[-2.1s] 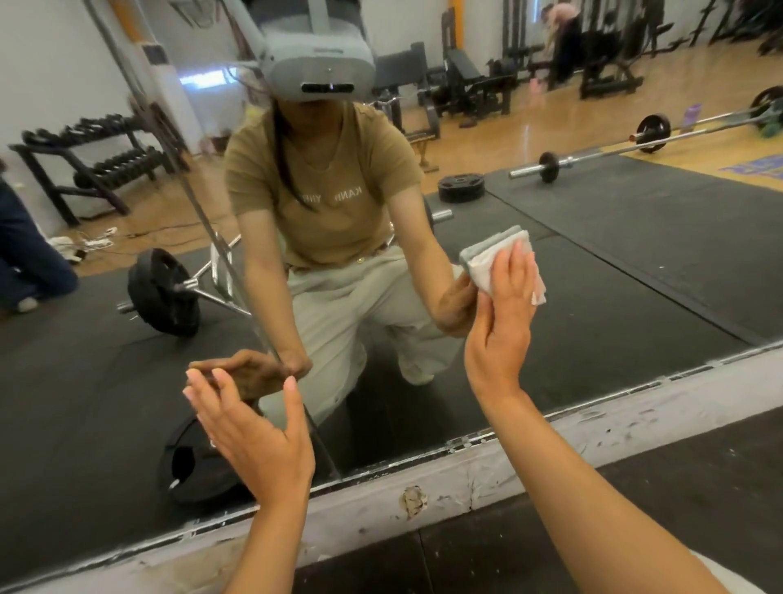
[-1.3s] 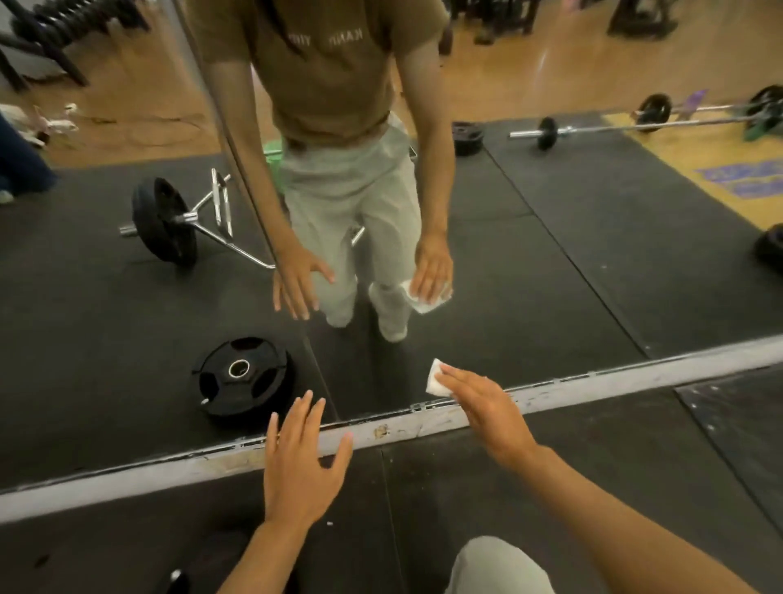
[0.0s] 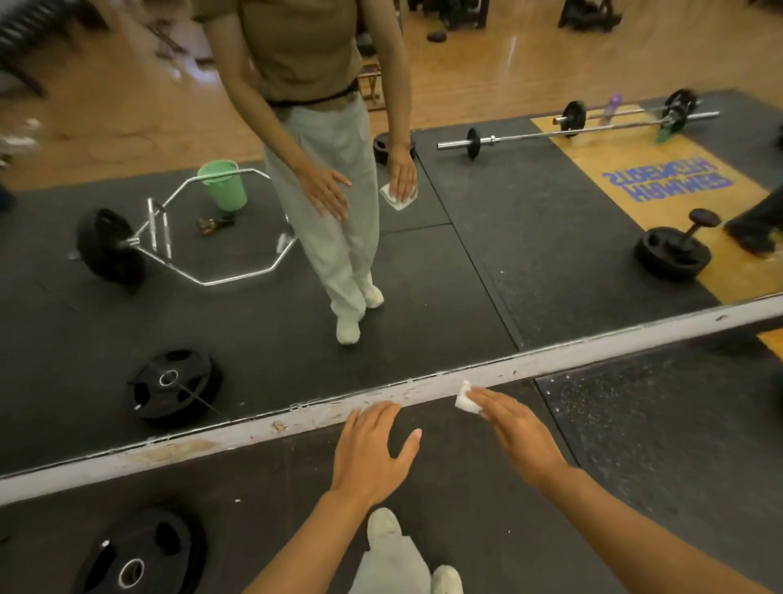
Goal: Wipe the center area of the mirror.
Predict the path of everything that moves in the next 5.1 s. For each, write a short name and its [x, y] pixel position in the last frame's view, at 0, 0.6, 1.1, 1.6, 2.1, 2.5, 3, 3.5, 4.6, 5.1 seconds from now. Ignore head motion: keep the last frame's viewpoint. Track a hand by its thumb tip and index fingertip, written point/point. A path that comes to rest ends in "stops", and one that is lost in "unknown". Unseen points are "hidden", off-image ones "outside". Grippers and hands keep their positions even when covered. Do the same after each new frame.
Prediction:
folded white cloth: [470, 397] outside hidden hidden hidden hidden hidden hidden hidden hidden
left hand: [418, 430]/[401, 396] [374, 29]/outside unknown
right hand: [487, 412]/[468, 390] outside unknown

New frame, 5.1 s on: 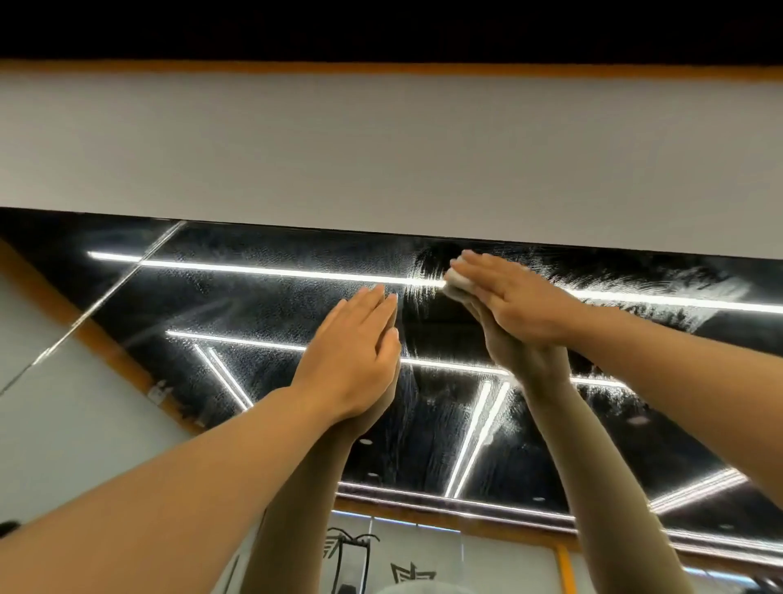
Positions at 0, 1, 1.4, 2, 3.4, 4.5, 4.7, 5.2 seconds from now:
folded white cloth: [472, 279] [670, 347] [692, 335] outside [606, 534] outside [430, 476] outside
left hand: [396, 323]/[396, 283] [433, 354]/[394, 285] [439, 357]/[397, 291] [429, 357]/[402, 314] [418, 563]/[402, 465] [345, 541]/[348, 460] [345, 539]/[348, 460] [339, 532]/[344, 460]
right hand: [470, 283]/[447, 258] [672, 367]/[632, 339] [702, 346]/[673, 326] outside outside/[557, 534] outside [445, 505]/[395, 445] outside

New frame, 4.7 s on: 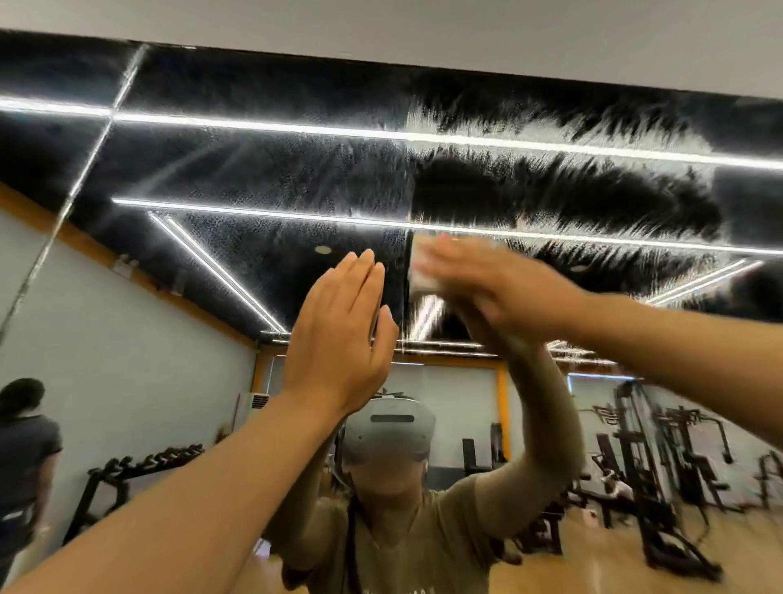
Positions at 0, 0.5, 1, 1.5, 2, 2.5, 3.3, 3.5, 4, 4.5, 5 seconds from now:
folded white cloth: [440, 266] [460, 436] [554, 246] [587, 477] [696, 447] [739, 301] [733, 401] [722, 362] outside [557, 518] [507, 345]
left hand: [384, 305]/[376, 263] [380, 301]/[373, 263] [417, 326]/[373, 264] [434, 336]/[375, 266] [446, 363]/[375, 267] [455, 361]/[373, 266] [453, 358]/[373, 267] [451, 357]/[373, 265] [458, 355]/[376, 261] [455, 353]/[378, 261] [408, 353]/[381, 263]
right hand: [452, 281]/[412, 249] [493, 469]/[425, 437] [549, 267]/[519, 237] [624, 503]/[557, 485] [705, 502]/[650, 439] [741, 327]/[704, 293] [751, 441]/[693, 385] [718, 395]/[682, 344] outside [584, 569]/[520, 506] [520, 381]/[474, 340]

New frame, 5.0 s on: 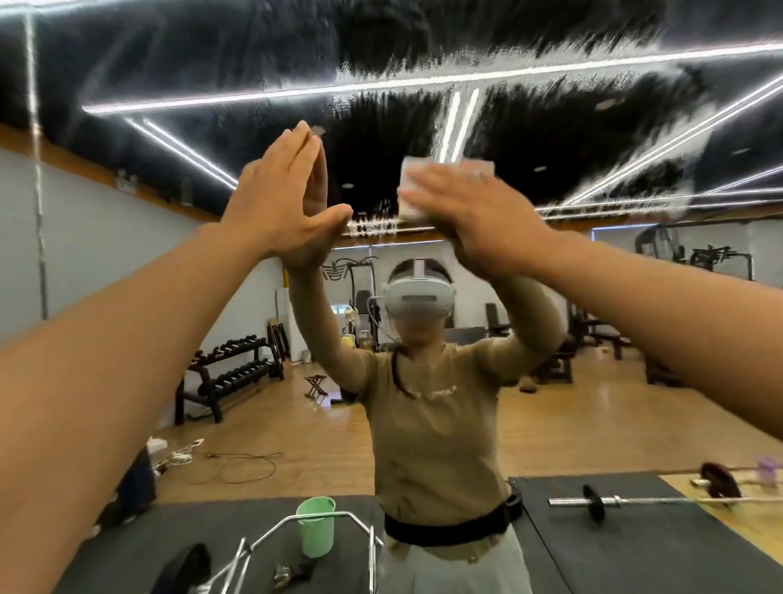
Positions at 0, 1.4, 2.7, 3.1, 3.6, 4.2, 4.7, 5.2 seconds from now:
folded white cloth: [436, 187] [385, 399] [483, 260] [499, 533] [567, 246] [622, 355] [643, 489] [619, 361]
left hand: [350, 206]/[315, 127] [322, 237]/[308, 179] [334, 442]/[289, 399] [342, 439]/[290, 399] [356, 439]/[287, 399] [354, 441]/[288, 398] [349, 441]/[286, 399] [342, 448]/[288, 403]
right hand: [450, 217]/[405, 187] [413, 436]/[357, 417] [484, 293]/[463, 251] [520, 563]/[468, 540] [563, 277]/[544, 242] [630, 389]/[601, 347] [631, 520]/[619, 468] [604, 387]/[601, 341]

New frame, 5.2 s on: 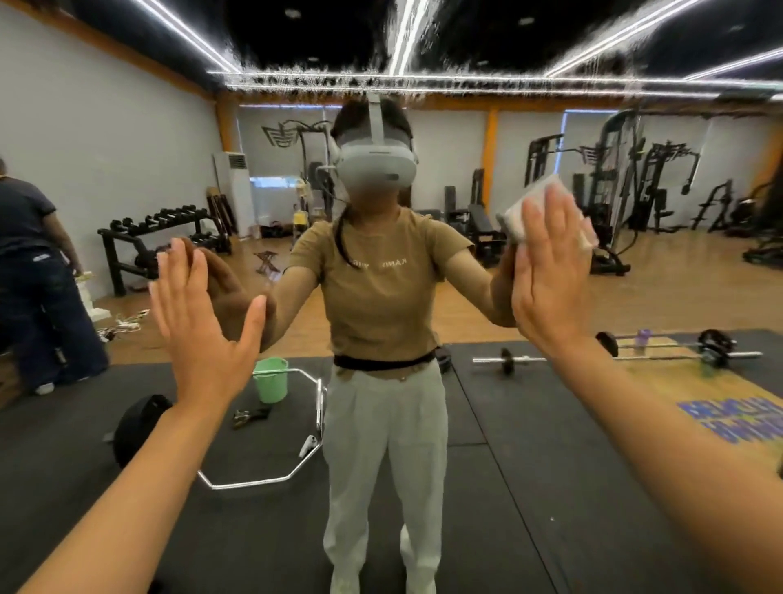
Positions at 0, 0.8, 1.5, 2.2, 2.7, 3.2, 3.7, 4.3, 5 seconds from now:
folded white cloth: [544, 217] [388, 279] [312, 438] [282, 358] [301, 460] [369, 441] [419, 363] [484, 484] [554, 403]
left hand: [256, 293]/[190, 245] [248, 297]/[192, 248] [231, 308]/[192, 250] [218, 315]/[195, 257] [224, 319]/[195, 260] [250, 323]/[195, 259] [249, 313]/[196, 261] [249, 317]/[195, 260] [253, 310]/[195, 262]
right hand: [525, 242]/[533, 196] [397, 309]/[366, 267] [344, 457]/[289, 442] [290, 382]/[246, 352] [331, 479]/[272, 464] [397, 460]/[338, 438] [444, 385]/[400, 352] [525, 497]/[463, 474] [547, 434]/[544, 387]

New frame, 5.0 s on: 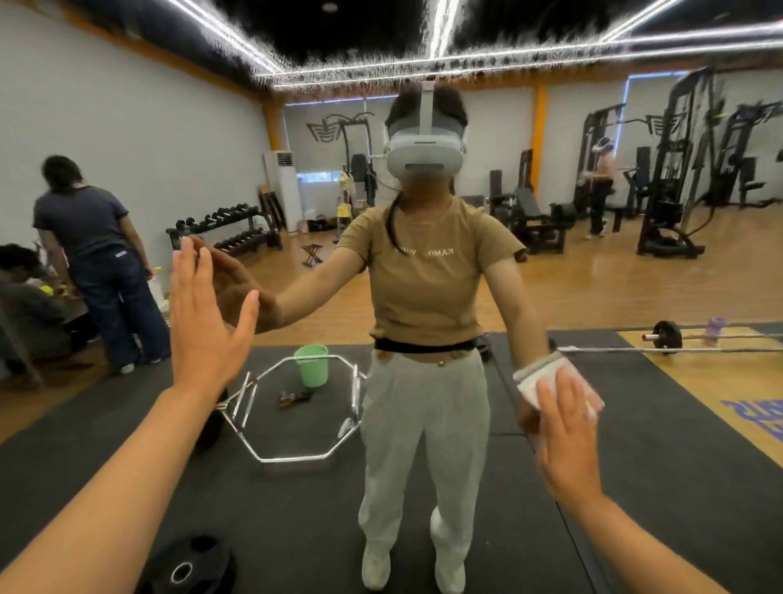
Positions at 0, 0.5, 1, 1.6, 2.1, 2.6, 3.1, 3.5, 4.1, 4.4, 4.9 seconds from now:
folded white cloth: [557, 387] [559, 335] [518, 477] [486, 422] [446, 522] [415, 466] [393, 410] [355, 444] [287, 379] [305, 491] [351, 431]
left hand: [251, 291]/[198, 247] [345, 427]/[309, 382] [365, 451]/[337, 414] [362, 451]/[338, 421] [361, 454]/[342, 428] [360, 457]/[342, 431] [340, 462]/[340, 431] [252, 465]/[233, 431] [247, 467]/[231, 437] [246, 465]/[231, 436] [269, 477]/[231, 439]
right hand: [550, 419]/[545, 370] [553, 366]/[542, 322] [509, 498]/[492, 472] [474, 434]/[461, 406] [471, 529]/[429, 528] [419, 481]/[387, 464] [400, 424]/[365, 403] [358, 457]/[323, 445] [300, 395]/[259, 371] [320, 516]/[285, 495] [362, 443]/[329, 427]

